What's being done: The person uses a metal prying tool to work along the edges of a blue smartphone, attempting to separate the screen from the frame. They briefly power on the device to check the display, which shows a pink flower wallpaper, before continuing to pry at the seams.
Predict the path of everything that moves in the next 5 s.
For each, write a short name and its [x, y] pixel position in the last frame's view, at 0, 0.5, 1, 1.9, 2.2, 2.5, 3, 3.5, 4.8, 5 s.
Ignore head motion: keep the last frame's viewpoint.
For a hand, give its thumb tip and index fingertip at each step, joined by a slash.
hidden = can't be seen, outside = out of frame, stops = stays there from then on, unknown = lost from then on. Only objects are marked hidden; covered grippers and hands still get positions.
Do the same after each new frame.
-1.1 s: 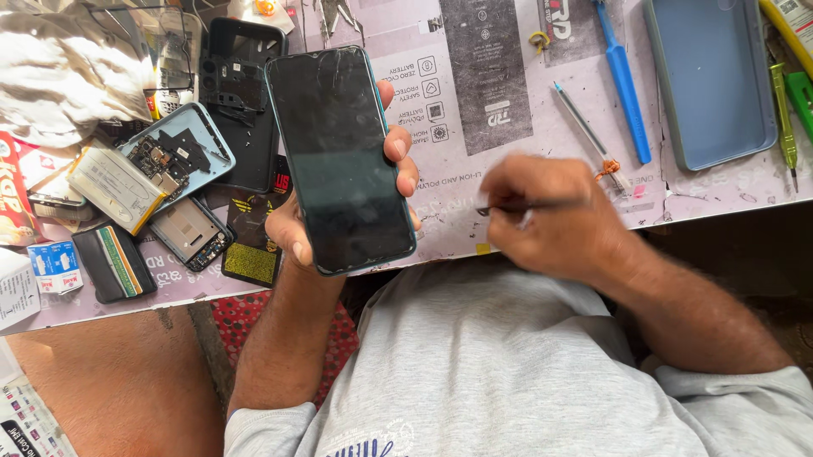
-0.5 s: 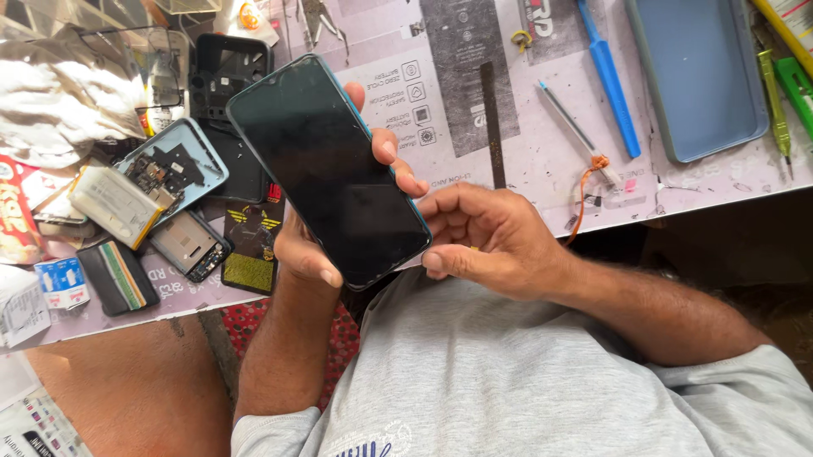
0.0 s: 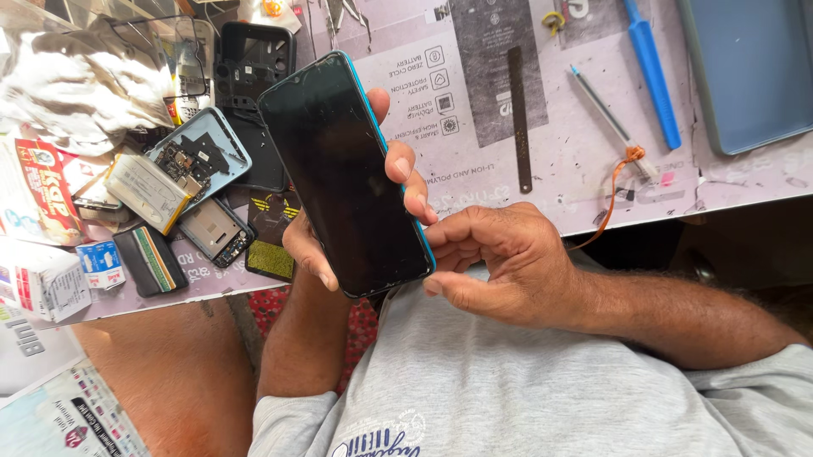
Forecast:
blue smartphone: [347, 175] [347, 163] [439, 204] [404, 138] [404, 137] [406, 151] [417, 166] [411, 166] [408, 162] [415, 171]
left hand: [336, 284]/[378, 94] [401, 270]/[352, 91] [468, 219]/[423, 121] [465, 228]/[400, 98] [465, 233]/[396, 94] [402, 179]/[344, 71] [428, 212]/[356, 71] [417, 216]/[346, 80] [445, 231]/[356, 82] [446, 252]/[371, 89]
right hand: [439, 283]/[422, 247] [440, 263]/[464, 163] [452, 250]/[428, 133] [456, 250]/[429, 132] [469, 232]/[431, 130] [468, 248]/[433, 145] [476, 261]/[434, 145] [472, 248]/[420, 141] [461, 259]/[423, 123] [498, 242]/[484, 154]

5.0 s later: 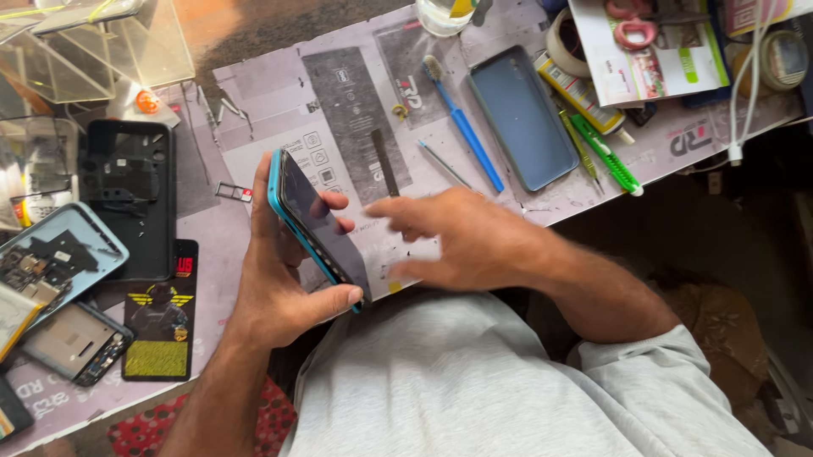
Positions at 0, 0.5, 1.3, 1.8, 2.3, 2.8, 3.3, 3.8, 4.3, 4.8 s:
flat metal prying tool: [387, 171] [390, 184] [407, 200] [424, 216] [436, 238] [429, 259] [417, 249] [424, 234] [439, 288] [427, 261]
left hand: [357, 298]/[267, 165] [364, 285]/[273, 152] [359, 279]/[250, 156] [363, 267]/[258, 168] [364, 267]/[269, 183] [360, 267]/[263, 185] [365, 271]/[260, 178] [368, 269]/[270, 178] [368, 277]/[264, 173] [371, 273]/[273, 176]
right hand: [400, 280]/[374, 209] [401, 210]/[391, 174] [419, 190]/[423, 182] [388, 217]/[382, 208] [394, 236]/[384, 231] [374, 252]/[368, 245] [352, 250]/[346, 241] [360, 244]/[356, 235] [381, 289]/[373, 276] [381, 261]/[353, 253]

